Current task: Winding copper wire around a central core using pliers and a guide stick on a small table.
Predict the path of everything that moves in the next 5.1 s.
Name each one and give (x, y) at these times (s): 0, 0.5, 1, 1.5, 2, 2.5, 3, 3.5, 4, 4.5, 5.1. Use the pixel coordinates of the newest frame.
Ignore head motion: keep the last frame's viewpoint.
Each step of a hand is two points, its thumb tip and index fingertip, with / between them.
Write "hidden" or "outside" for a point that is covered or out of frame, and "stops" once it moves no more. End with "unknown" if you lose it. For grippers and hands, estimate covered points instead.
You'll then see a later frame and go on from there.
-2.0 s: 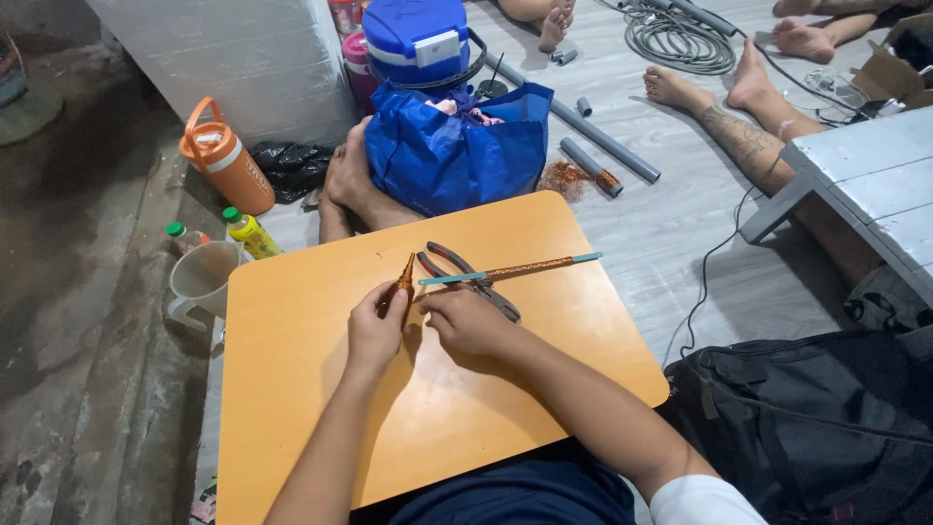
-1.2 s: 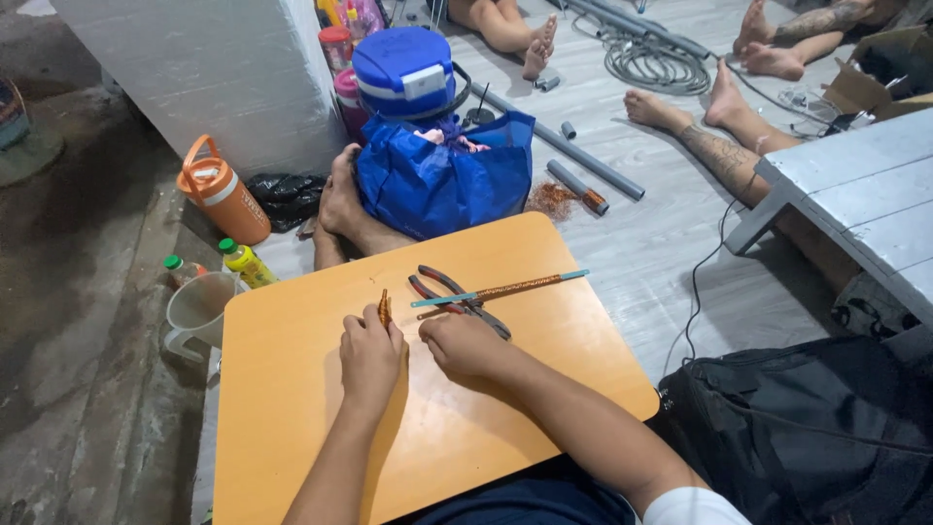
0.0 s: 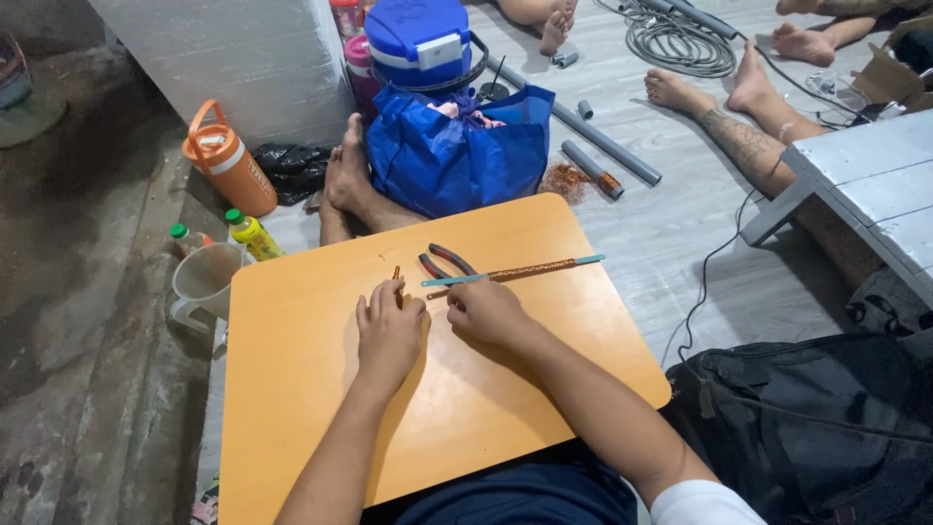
left hand: (422, 315)/(419, 314) (423, 313)/(418, 313) (422, 313)/(417, 312) (422, 314)/(416, 312) (420, 313)/(416, 311) (420, 314)/(415, 311) (423, 314)/(417, 313) (420, 313)/(416, 311) (421, 314)/(416, 314) (413, 312)/(412, 312) (402, 318)/(409, 308)
right hand: (452, 309)/(456, 310) (450, 312)/(451, 315) (452, 304)/(452, 300) (436, 314)/(432, 309) (450, 310)/(453, 314) (452, 309)/(453, 310) (446, 308)/(451, 304) (447, 304)/(455, 301) (444, 303)/(450, 297) (433, 314)/(435, 316) (438, 326)/(442, 334)

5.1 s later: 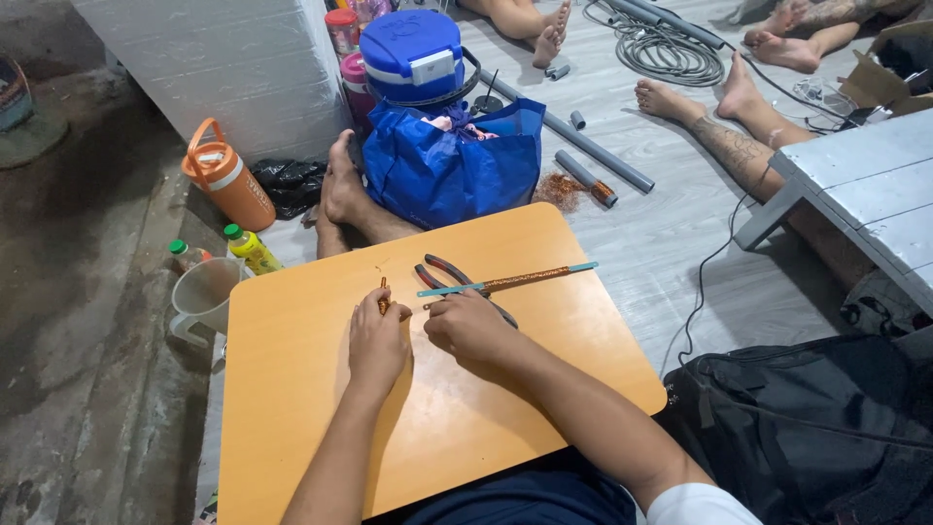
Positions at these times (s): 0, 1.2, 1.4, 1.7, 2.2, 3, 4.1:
teal hacksaw blade wrapped in copper wire: (507, 281) (507, 281) (507, 281) (507, 281) (507, 281) (508, 278) (499, 255)
left hand: (398, 328)/(405, 319) (394, 334)/(406, 319) (394, 325)/(402, 313) (409, 318)/(407, 312) (410, 326)/(407, 325) (407, 318)/(408, 312) (404, 309)/(400, 300)
right hand: (433, 336)/(437, 343) (447, 324)/(453, 328) (448, 326)/(450, 328) (448, 326)/(451, 326) (451, 325)/(458, 325) (473, 268)/(468, 262) (468, 255)/(471, 251)

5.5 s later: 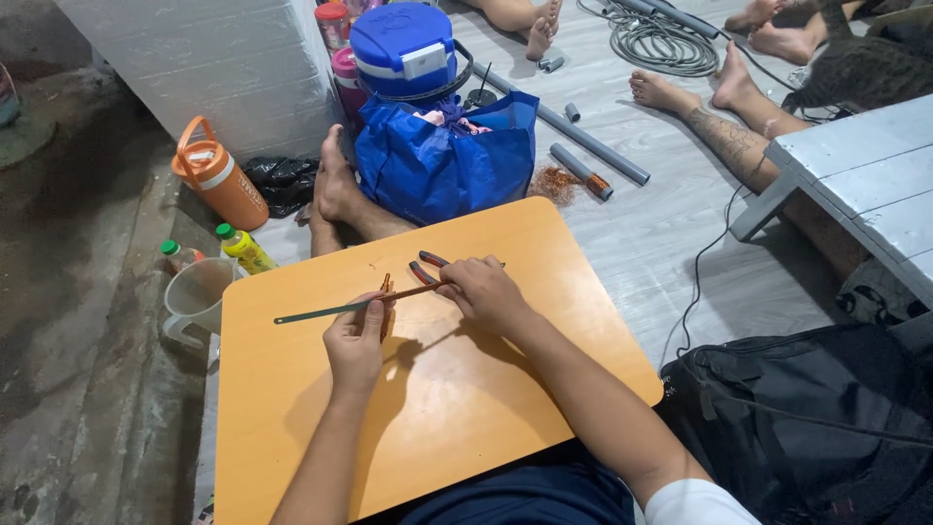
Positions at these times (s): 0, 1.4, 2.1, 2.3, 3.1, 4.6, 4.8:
teal hacksaw blade wrapped in copper wire: (397, 295) (401, 305) (404, 291) (403, 291) (428, 310) (418, 303) (430, 329)
left hand: (379, 300)/(385, 294) (382, 322)/(388, 308) (389, 308)/(382, 296) (387, 303)/(386, 299) (387, 316)/(387, 315) (360, 299)/(356, 303) (384, 346)/(390, 345)
right hand: (437, 290)/(441, 278) (438, 279)/(457, 292) (443, 274)/(459, 277) (442, 274)/(456, 278) (442, 281)/(469, 289) (435, 298)/(448, 289) (443, 300)/(474, 299)

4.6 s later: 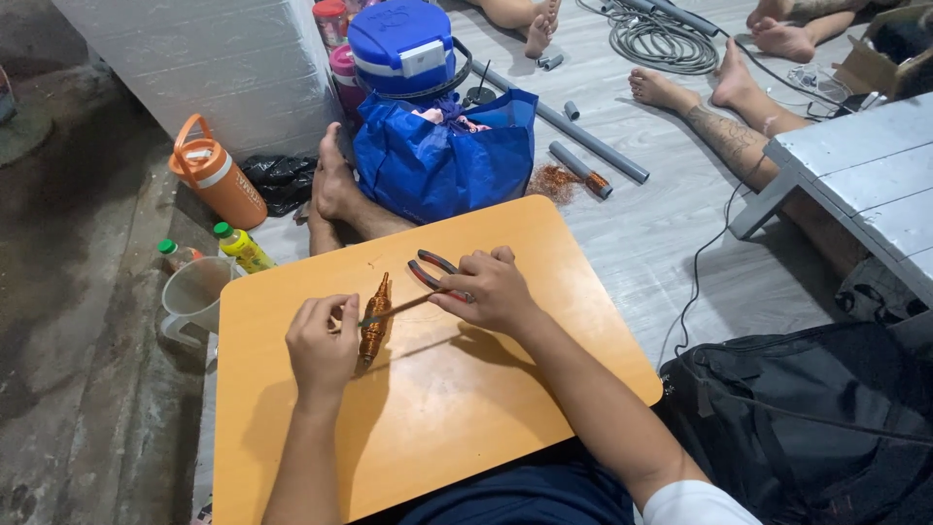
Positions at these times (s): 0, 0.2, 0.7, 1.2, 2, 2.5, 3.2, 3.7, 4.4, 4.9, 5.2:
teal hacksaw blade wrapped in copper wire: (415, 302) (428, 328) (398, 304) (397, 300) (433, 286) (445, 342) (410, 298) (438, 302) (463, 283) (481, 267) (476, 283)
left hand: (358, 297)/(353, 301) (382, 345)/(388, 343) (399, 324)/(406, 347) (401, 320)/(414, 315) (398, 317)/(389, 318) (418, 349)/(404, 376) (407, 301)/(417, 318) (409, 297)/(422, 301) (439, 316)/(445, 324) (421, 311)/(429, 317) (396, 302)/(413, 304)
right hand: (433, 296)/(446, 288) (440, 298)/(472, 297) (430, 299)/(448, 287) (429, 293)/(441, 288) (447, 277)/(443, 276) (439, 309)/(473, 309) (431, 300)/(419, 295) (436, 305)/(428, 297) (450, 282)/(443, 276) (456, 278)/(452, 276) (447, 312)/(457, 291)

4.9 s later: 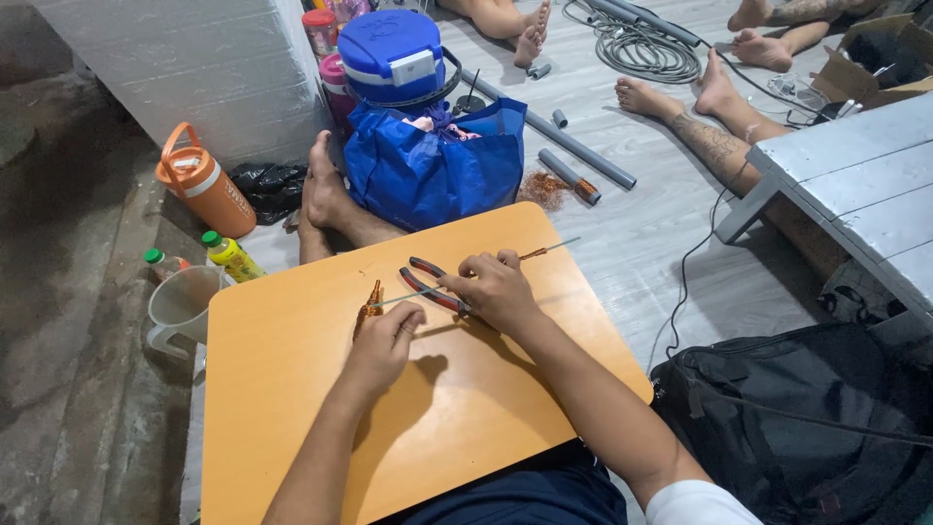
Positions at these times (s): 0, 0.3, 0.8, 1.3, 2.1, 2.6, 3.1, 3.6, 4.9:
teal hacksaw blade wrapped in copper wire: (474, 274) (469, 289) (470, 276) (465, 281) (475, 294) (468, 287) (450, 294) (481, 290) (466, 320)
left hand: (416, 318)/(423, 324) (390, 310)/(407, 311) (421, 335)/(435, 333) (430, 339)/(441, 333) (412, 315)/(385, 346) (427, 319)/(420, 337) (442, 315)/(449, 311) (425, 316)/(414, 330) (415, 332)/(422, 335)
right hand: (450, 284)/(446, 283) (441, 319)/(451, 298) (448, 286)/(448, 275) (446, 287)/(438, 274) (438, 332)/(453, 310) (449, 295)/(453, 283) (437, 302)/(436, 285) (440, 303)/(437, 291) (443, 349)/(464, 326)

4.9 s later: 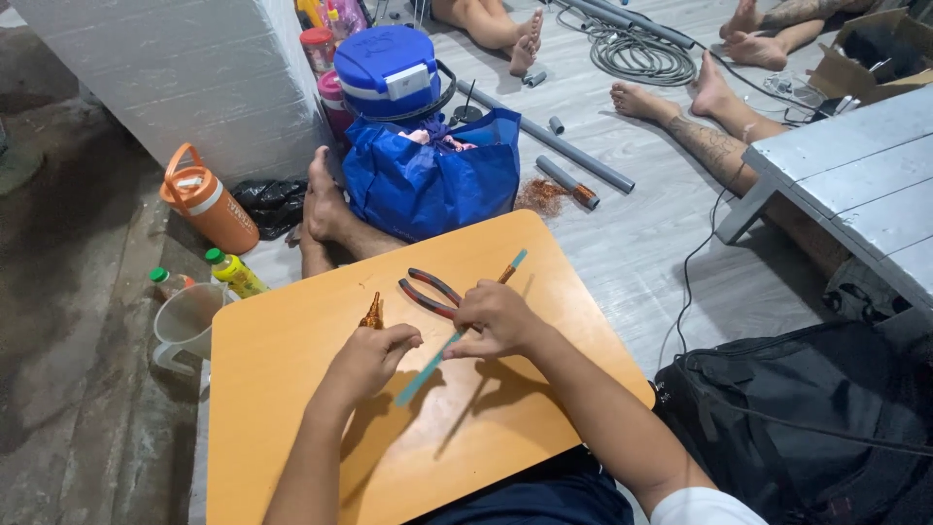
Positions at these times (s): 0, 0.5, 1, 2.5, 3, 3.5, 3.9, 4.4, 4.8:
teal hacksaw blade wrapped in copper wire: (464, 327) (461, 309) (455, 317) (498, 269) (463, 301) (452, 309) (455, 310) (467, 311) (467, 304)
left hand: (413, 339)/(420, 342) (402, 330)/(413, 332) (395, 317)/(408, 321) (341, 300)/(349, 309) (412, 320)/(413, 298) (408, 310)/(401, 300) (412, 316)/(405, 305) (416, 322)/(417, 318) (411, 319)/(410, 313)
right hand: (441, 355)/(462, 332) (441, 320)/(439, 306) (436, 329)/(435, 320) (476, 261)/(464, 260) (446, 300)/(435, 283) (437, 304)/(440, 299) (440, 306)/(441, 303) (453, 299)/(443, 296) (455, 289)/(455, 286)

